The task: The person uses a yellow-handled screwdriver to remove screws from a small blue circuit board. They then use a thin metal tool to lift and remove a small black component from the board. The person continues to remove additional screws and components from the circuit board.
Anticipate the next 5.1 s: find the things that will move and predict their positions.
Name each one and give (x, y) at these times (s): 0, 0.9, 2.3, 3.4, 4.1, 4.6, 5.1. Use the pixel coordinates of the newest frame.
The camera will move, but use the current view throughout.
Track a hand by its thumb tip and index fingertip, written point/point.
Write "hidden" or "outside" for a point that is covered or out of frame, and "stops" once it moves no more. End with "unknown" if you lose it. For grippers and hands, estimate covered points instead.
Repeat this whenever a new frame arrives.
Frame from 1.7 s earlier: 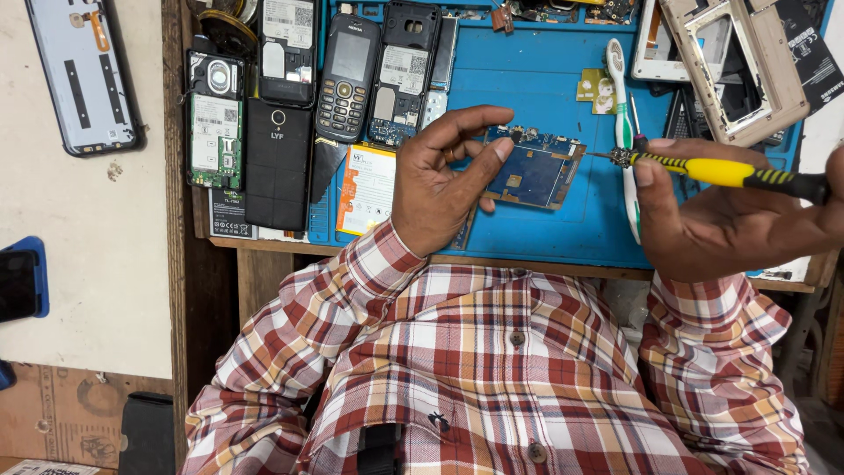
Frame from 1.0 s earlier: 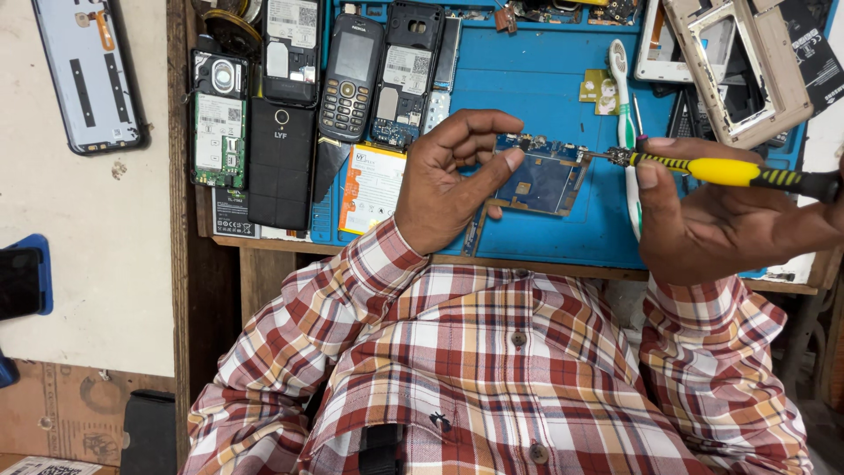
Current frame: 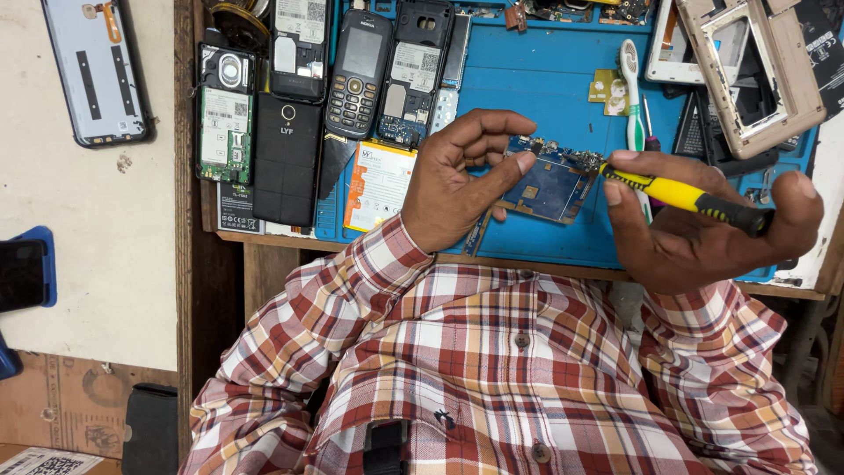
yellow-handled screwdriver: (675, 194) (682, 157) (682, 146) (660, 190) (699, 171) (655, 187) (649, 189)
left hand: (529, 161)/(531, 124) (543, 180)/(551, 155) (544, 185)/(557, 160) (546, 185)/(550, 171) (535, 174)/(545, 124) (533, 178)/(547, 135) (536, 176)/(547, 138)
right hand: (617, 184)/(777, 182) (633, 168)/(743, 110) (639, 163)/(798, 119) (606, 185)/(743, 171) (656, 169)/(833, 157) (614, 175)/(745, 186) (610, 178)/(740, 195)

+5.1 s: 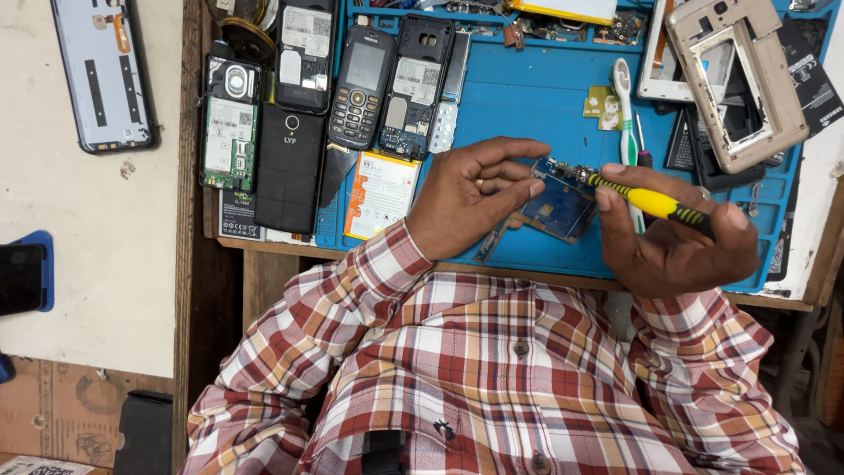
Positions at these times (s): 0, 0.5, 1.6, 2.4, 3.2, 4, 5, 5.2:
yellow-handled screwdriver: (646, 201) (637, 198) (683, 182) (758, 161) (740, 164) (731, 169) (686, 176) (674, 177)
small blue circuit board: (557, 205) (556, 201) (559, 193) (552, 164) (554, 158) (555, 165) (562, 177) (560, 176)
left hand: (535, 187)/(546, 150) (537, 186)/(548, 149) (538, 181)/(547, 144) (513, 158)/(524, 109) (519, 155)/(538, 113) (523, 158)/(540, 117) (535, 177)/(556, 132) (534, 178)/(556, 132)
right hand: (607, 189)/(733, 207) (597, 188)/(713, 192) (629, 178)/(779, 163) (695, 155)/(782, 149) (692, 152)/outside (683, 162)/outside (647, 169)/(793, 167) (631, 171)/(769, 167)

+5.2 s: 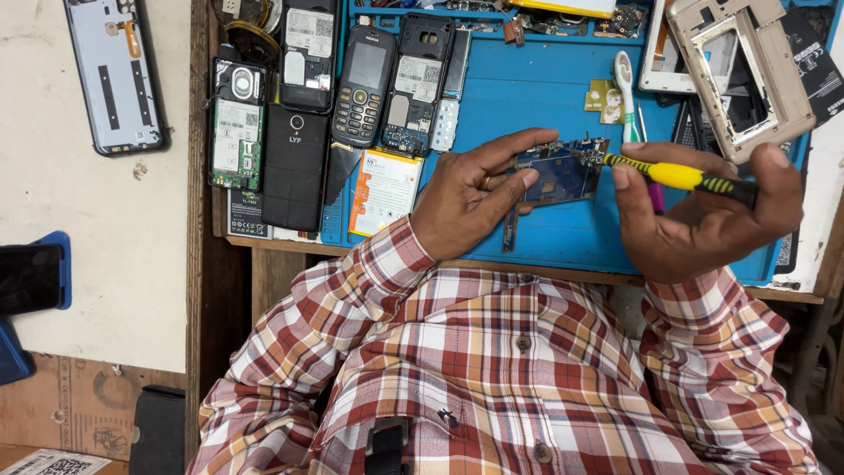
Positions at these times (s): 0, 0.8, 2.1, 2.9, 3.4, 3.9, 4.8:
yellow-handled screwdriver: (670, 174) (702, 173) (705, 174) (678, 184) (701, 159) (750, 156) (707, 144)
small blue circuit board: (558, 175) (555, 169) (555, 170) (552, 168) (553, 165) (554, 171) (551, 144)
left hand: (532, 178)/(553, 133) (524, 167)/(540, 124) (520, 165)/(537, 119) (519, 163)/(535, 121) (520, 163)/(535, 120) (518, 165)/(535, 124) (557, 198)/(559, 173)
right hand: (629, 170)/(761, 161) (650, 165)/(804, 167) (657, 165)/(820, 176) (632, 163)/(767, 184) (648, 164)/(798, 143) (681, 153)/outside (654, 150)/(821, 96)

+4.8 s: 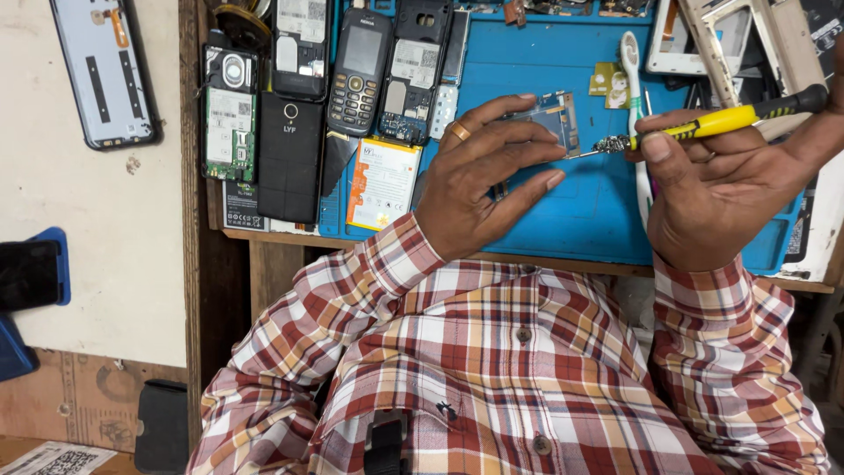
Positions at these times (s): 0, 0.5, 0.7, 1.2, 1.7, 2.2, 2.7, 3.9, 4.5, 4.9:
yellow-handled screwdriver: (712, 124) (697, 133) (696, 142) (769, 128) (731, 138) (721, 124) (764, 93) (761, 91) (726, 101) (696, 183)
small blue circuit board: (547, 125) (597, 67) stops
left hand: (555, 183)/(557, 157) (550, 181)/(553, 166) (552, 184)/(554, 168) (400, 166)/(378, 125) (458, 210)/(454, 187) (453, 194)/(453, 170) (415, 170)/(413, 135) (679, 222)/(730, 201) (552, 16)/outside outside
right hand: (656, 132)/(834, 71) (640, 140)/(804, 86) (637, 146)/(815, 101) (689, 129)/outside (668, 132)/(781, 77) (676, 126)/(786, 72) (711, 82)/(827, 16) (721, 79)/(798, 36) (694, 97)/(761, 52) (653, 173)/(682, 150)

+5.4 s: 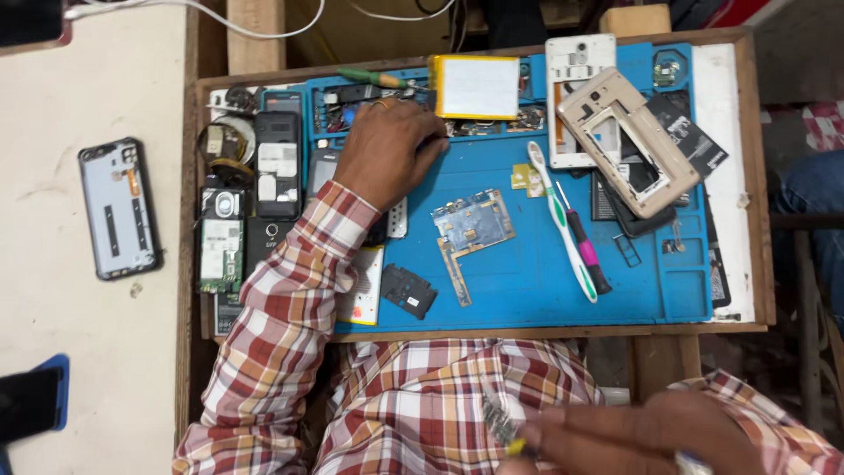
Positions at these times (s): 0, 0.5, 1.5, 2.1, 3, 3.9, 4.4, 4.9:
yellow-handled screwdriver: (517, 446) (548, 268) (560, 249) (582, 237) (600, 214) (602, 215) (589, 218) (594, 214)
thin wire with small black component: hidden hidden (410, 102) (427, 121) (570, 231) (577, 229) (568, 231) (570, 228)
left hand: (447, 142)/(440, 131) (389, 95)/(396, 88) (399, 101)/(406, 95) (406, 119)/(416, 117) (529, 241)/(538, 196) (525, 241)/(537, 193) (521, 237)/(528, 211) (510, 238)/(516, 203)
right hand: (542, 394)/(534, 389) (532, 277)/(554, 244) (537, 246)/(561, 208) (564, 236)/(658, 191) (566, 232)/(569, 224) (571, 231)/(571, 224) (556, 236)/(561, 227) (565, 228)/(564, 227)

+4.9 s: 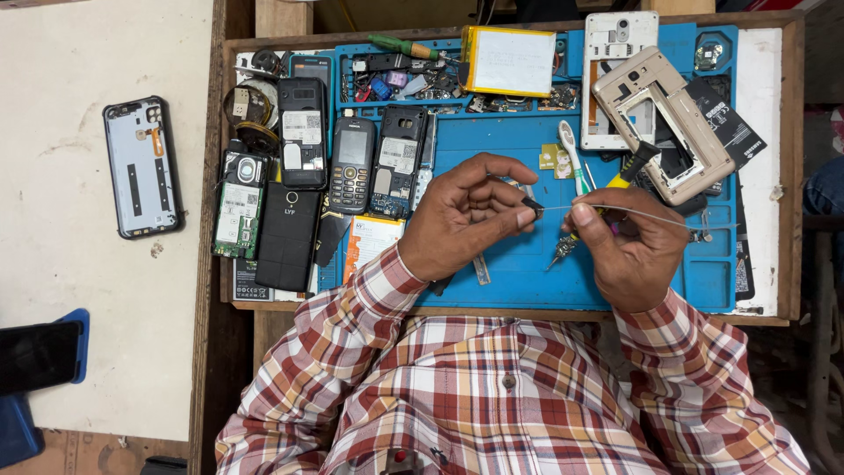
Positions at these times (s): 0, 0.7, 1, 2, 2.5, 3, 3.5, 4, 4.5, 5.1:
yellow-handled screwdriver: (612, 190) (615, 185) (622, 180) (609, 197) (603, 201) (613, 193) (616, 191) (625, 173) (600, 181) (598, 177)
small blue circuit board: (512, 195) (512, 195) (512, 195) (512, 195) (512, 195) (512, 195) (512, 195) (497, 206) stops
thin wire with small black component: (587, 205) (592, 197) (592, 195) (575, 214) (568, 218) hidden hidden hidden hidden hidden
left hand: (522, 216)/(530, 178) (529, 231)/(544, 198) (528, 227)/(545, 193) (515, 201)/(528, 189) (507, 196)/(523, 184) (414, 74)/(398, 63) (389, 53)/(376, 48) (496, 245)/(479, 178) (491, 238)/(486, 169) (489, 233)/(488, 165)
right hand: (580, 205)/(579, 204) (590, 198)/(583, 200) (593, 194)/(587, 195) (568, 211)/(578, 202) (557, 219)/(571, 207) (565, 208)/(581, 197) (569, 208)/(584, 194) (588, 189)/(592, 166) (580, 188)/(632, 145) (577, 187)/(628, 145)

